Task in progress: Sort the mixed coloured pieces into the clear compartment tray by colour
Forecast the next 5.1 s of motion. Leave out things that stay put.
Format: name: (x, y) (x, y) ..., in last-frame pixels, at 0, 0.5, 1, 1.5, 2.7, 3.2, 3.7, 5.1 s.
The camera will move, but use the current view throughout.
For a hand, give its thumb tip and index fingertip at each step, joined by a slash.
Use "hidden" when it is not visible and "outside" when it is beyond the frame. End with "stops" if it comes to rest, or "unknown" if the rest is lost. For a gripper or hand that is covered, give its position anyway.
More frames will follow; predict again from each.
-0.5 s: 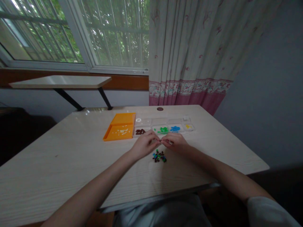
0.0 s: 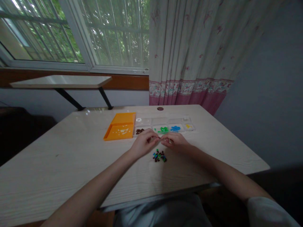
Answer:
small brown piece: (159, 138) (150, 127) (148, 126) hidden hidden hidden hidden hidden
small brown piece: hidden hidden hidden (163, 153) (162, 143) (156, 136) (153, 132) hidden
left hand: (158, 139)/(159, 139) (149, 130)/(149, 129) (146, 128)/(146, 127) (138, 129)/(138, 129) (161, 145)/(160, 145) (154, 137)/(154, 136) (152, 135)/(152, 132) (159, 144)/(159, 145)
right hand: (163, 143)/(161, 141) (167, 153)/(161, 152) (168, 152)/(163, 153) (169, 152)/(163, 153) (163, 145)/(162, 144) (163, 152)/(164, 150) (165, 152)/(164, 152) (163, 142)/(162, 143)

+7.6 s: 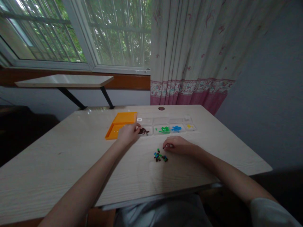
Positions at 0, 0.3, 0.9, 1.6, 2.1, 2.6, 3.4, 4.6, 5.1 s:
small brown piece: (164, 148) (162, 141) (162, 140) (153, 130) (151, 127) (151, 128) hidden hidden hidden
small brown piece: hidden hidden hidden hidden hidden (165, 154) (163, 144) (152, 128) (150, 126)
left hand: (140, 128)/(140, 127) (155, 139)/(156, 139) (160, 142)/(160, 142) (151, 132)/(152, 131) (148, 129)/(149, 128) (148, 130)/(149, 128) (150, 133)/(150, 133) (150, 130)/(151, 129) (148, 128)/(149, 127)
right hand: (167, 149)/(164, 149) (164, 144)/(163, 142) (163, 142)/(162, 140) (166, 160)/(165, 156) (168, 154)/(166, 154) (169, 154)/(166, 154) (164, 144)/(165, 145) (168, 157)/(168, 154) (168, 156)/(166, 154)

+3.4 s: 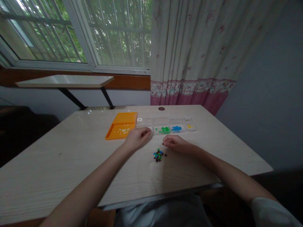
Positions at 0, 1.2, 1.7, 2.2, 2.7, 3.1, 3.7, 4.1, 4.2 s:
small brown piece: (163, 144) (152, 128) (151, 126) hidden hidden hidden hidden hidden hidden
small brown piece: (166, 155) (166, 155) (165, 155) (165, 153) (163, 143) (162, 141) (161, 140) (153, 130) (153, 130)
left hand: (150, 133)/(151, 133) (151, 130)/(151, 130) (149, 129)/(149, 127) (145, 127)/(146, 125) (148, 133)/(149, 132) (160, 143)/(161, 142) (158, 141)/(160, 141) (152, 132)/(152, 130) (152, 132)/(152, 130)
right hand: (165, 144)/(165, 145) (168, 158)/(168, 154) (168, 156)/(166, 154) (170, 154)/(166, 154) (165, 145)/(165, 144) (164, 143)/(164, 143) (164, 145)/(164, 143) (164, 154)/(163, 152) (165, 155)/(164, 154)

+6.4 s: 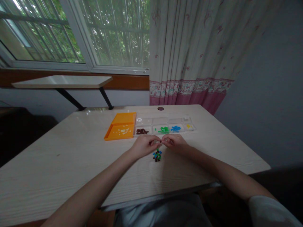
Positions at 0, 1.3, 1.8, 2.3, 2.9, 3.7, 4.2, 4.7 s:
small brown piece: (161, 141) (147, 126) hidden hidden hidden hidden hidden hidden
small blue piece: (160, 153) (162, 152) (162, 143) (160, 144) (160, 142) (172, 130) hidden hidden
small green piece: hidden (158, 150) (158, 150) (158, 150) (158, 150) (157, 149) (156, 147) (159, 143)
left hand: (159, 144)/(160, 143) (146, 128)/(145, 127) (153, 141)/(154, 140) (159, 146)/(160, 144) (159, 145)/(159, 143) (155, 149)/(159, 150) (153, 148)/(156, 147) (155, 145)/(158, 144)
right hand: (163, 143)/(162, 141) (166, 153)/(162, 151) (163, 146)/(161, 144) (161, 146)/(160, 144) (162, 144)/(162, 142) (173, 132)/(171, 129) (179, 125)/(177, 122) (163, 143)/(161, 142)

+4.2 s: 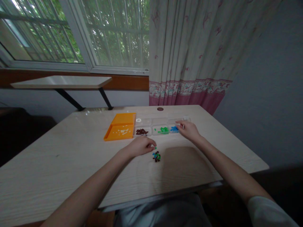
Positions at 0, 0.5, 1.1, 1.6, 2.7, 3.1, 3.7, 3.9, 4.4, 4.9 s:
small green piece: (155, 148) (159, 143) (162, 136) (168, 131) hidden hidden hidden hidden hidden hidden
small brown piece: hidden hidden hidden hidden (159, 140) (159, 138) (160, 138) (160, 138) (149, 127) (149, 127)
left hand: (153, 148)/(156, 147) (155, 145)/(157, 144) (157, 144)/(157, 142) (158, 148)/(157, 147) (159, 140)/(159, 143) (160, 137)/(159, 141) (159, 140)/(159, 140) (159, 140)/(159, 140) (147, 129)/(148, 127) (146, 128)/(147, 127)
right hand: (178, 126)/(176, 123) (162, 144)/(161, 142) (164, 140)/(162, 137) (169, 133)/(167, 130) (168, 128)/(167, 125) (160, 142)/(161, 139) (162, 140)/(161, 138) (162, 141)/(161, 138) (161, 153)/(160, 151) (161, 155)/(158, 155)

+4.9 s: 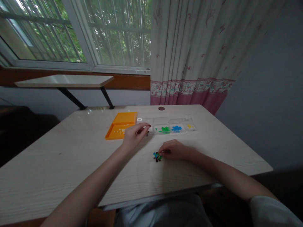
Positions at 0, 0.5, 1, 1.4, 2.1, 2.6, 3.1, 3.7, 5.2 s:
small green piece: hidden (160, 155) (160, 144) (161, 141) (161, 142) (170, 132) (169, 131) hidden hidden
small brown piece: hidden hidden hidden hidden hidden hidden (158, 150) (159, 140) (153, 127)
left hand: (148, 128)/(148, 126) (139, 129)/(141, 127) (159, 144)/(161, 144) (162, 143)/(160, 144) (162, 145)/(160, 145) (159, 152)/(156, 152) (158, 149)/(156, 150) (159, 139)/(158, 142) (151, 131)/(152, 130)
right hand: (163, 154)/(159, 154) (162, 154)/(159, 155) (163, 144)/(161, 143) (163, 143)/(161, 141) (163, 145)/(160, 142) (170, 134)/(169, 132) (170, 134)/(169, 131) (166, 133)/(165, 129) (164, 148)/(159, 147)

